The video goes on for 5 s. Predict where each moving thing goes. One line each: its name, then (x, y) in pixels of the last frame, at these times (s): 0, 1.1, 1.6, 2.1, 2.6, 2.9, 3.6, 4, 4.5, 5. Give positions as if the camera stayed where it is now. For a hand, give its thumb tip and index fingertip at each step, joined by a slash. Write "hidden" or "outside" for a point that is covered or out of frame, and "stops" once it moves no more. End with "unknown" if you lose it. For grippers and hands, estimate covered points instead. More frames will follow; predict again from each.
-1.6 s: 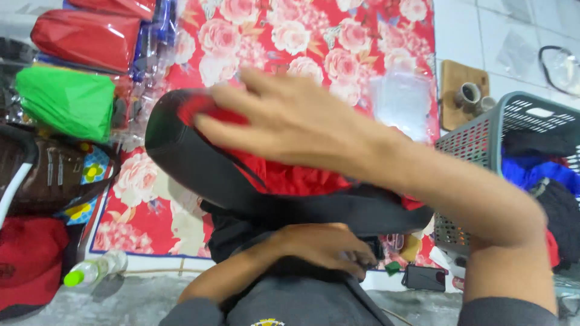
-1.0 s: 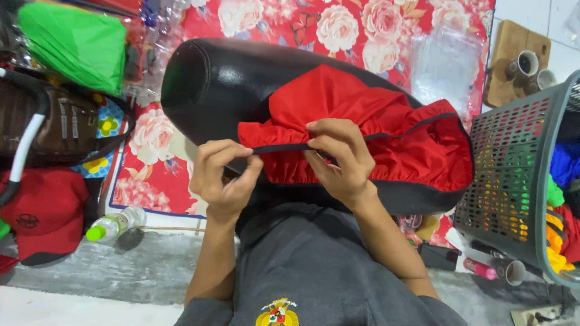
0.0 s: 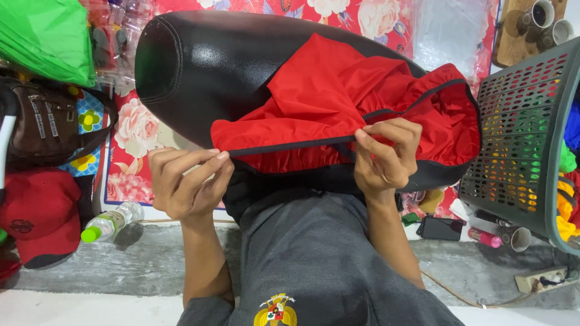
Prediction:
red fabric seat cover: (349, 109) (350, 104) (349, 109) (356, 108) (361, 108) (360, 109) (369, 108) (368, 105) (369, 109) (369, 110)
left hand: (228, 145)/(226, 152) (229, 137)/(234, 141) (212, 135)/(225, 136) (291, 145)/(292, 148) (239, 133)/(243, 144) (219, 133)/(222, 142) (254, 142)/(255, 146) (233, 129)/(238, 145) (256, 139)/(264, 138) (251, 153)/(260, 130)
right hand: (357, 130)/(356, 132) (338, 128)/(332, 136) (316, 140)/(314, 147) (313, 141)/(311, 150) (322, 134)/(315, 140) (337, 131)/(333, 138) (317, 145)/(317, 143) (333, 129)/(329, 134) (320, 139)/(319, 138) (324, 134)/(321, 145)

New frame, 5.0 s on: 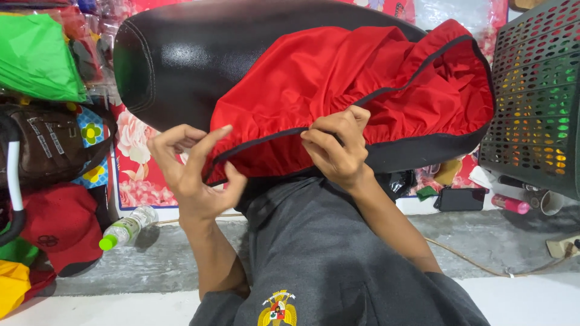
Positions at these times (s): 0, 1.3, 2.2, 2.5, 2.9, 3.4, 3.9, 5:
red fabric seat cover: (349, 91) (377, 90) (380, 89) (376, 88) (370, 90) (366, 94) (367, 92) (364, 99)
left hand: (229, 154)/(230, 130) (254, 137)/(258, 144) (283, 122)/(280, 121) (296, 132)/(291, 132) (281, 121)/(279, 123) (271, 113)/(265, 131) (277, 134)/(272, 130) (257, 125)/(263, 132)
right hand: (304, 123)/(303, 135) (355, 113)/(347, 121) (335, 135)/(341, 128) (330, 127)/(346, 134) (337, 124)/(331, 122) (341, 115)/(337, 113) (334, 132)/(343, 120) (331, 132)/(338, 136)

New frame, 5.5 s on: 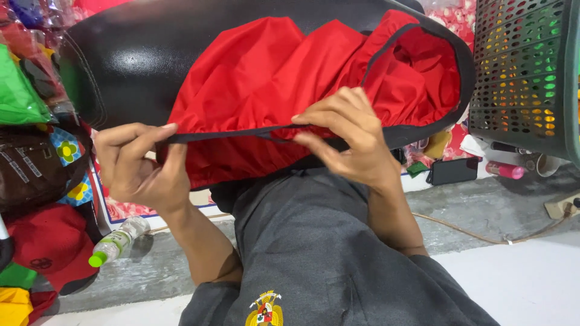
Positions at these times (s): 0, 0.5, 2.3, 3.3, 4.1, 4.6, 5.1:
red fabric seat cover: (313, 86) (261, 110) outside (265, 47) (292, 95) (290, 54) (279, 112)
left hand: (172, 122)/(166, 125) (98, 128)/(86, 128) (8, 17)/outside (54, 149)/(66, 133) (131, 155)/(137, 154) (62, 139)/(63, 136) (50, 120)/(64, 109)
right hand: (294, 138)/(298, 119) (384, 58)/(382, 57) outside (503, 96)/(501, 87) (486, 95)/(484, 88) (518, 54)/(513, 53) (476, 77)/(477, 77)

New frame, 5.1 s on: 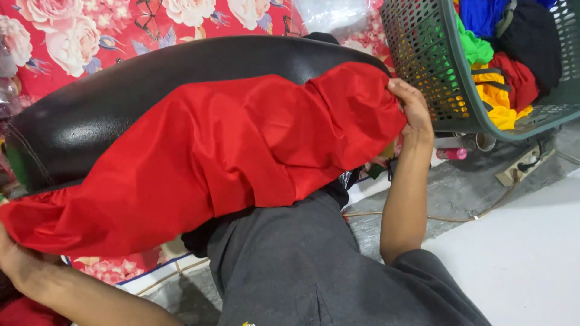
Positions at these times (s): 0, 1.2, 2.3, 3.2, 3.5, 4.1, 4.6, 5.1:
red fabric seat cover: (227, 149) (221, 126) (204, 124) (209, 123) stops
left hand: outside/(16, 194) (14, 122)/(8, 128) outside/(2, 186) (8, 149)/(16, 153) (31, 192)/(28, 200) (46, 198)/(48, 190) (46, 200)/(41, 208) (18, 197)/(34, 218)
right hand: (389, 84)/(389, 84) (394, 80)/(396, 75) (390, 78)/(391, 75) (387, 79)/(389, 77) stops

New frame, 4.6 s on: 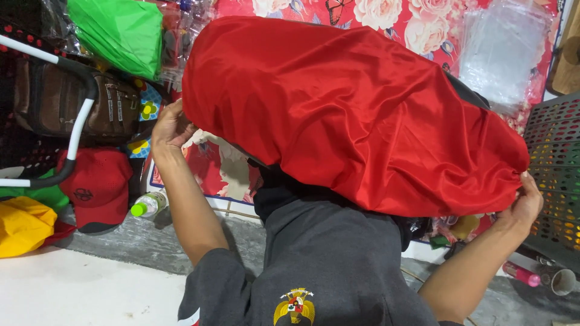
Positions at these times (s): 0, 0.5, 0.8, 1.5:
red fabric seat cover: (349, 118) (348, 120) (351, 129) (360, 136)
black motorcycle seat: (343, 110) (342, 114) (348, 119) (354, 127)
left hand: (193, 102)/(186, 106) (186, 89)/(185, 111) (184, 64)/(199, 70) (192, 47)/(197, 68)
right hand: (518, 174)/(522, 174) (521, 175)/(521, 172) (525, 187)/(527, 183) (528, 194)/(529, 189)

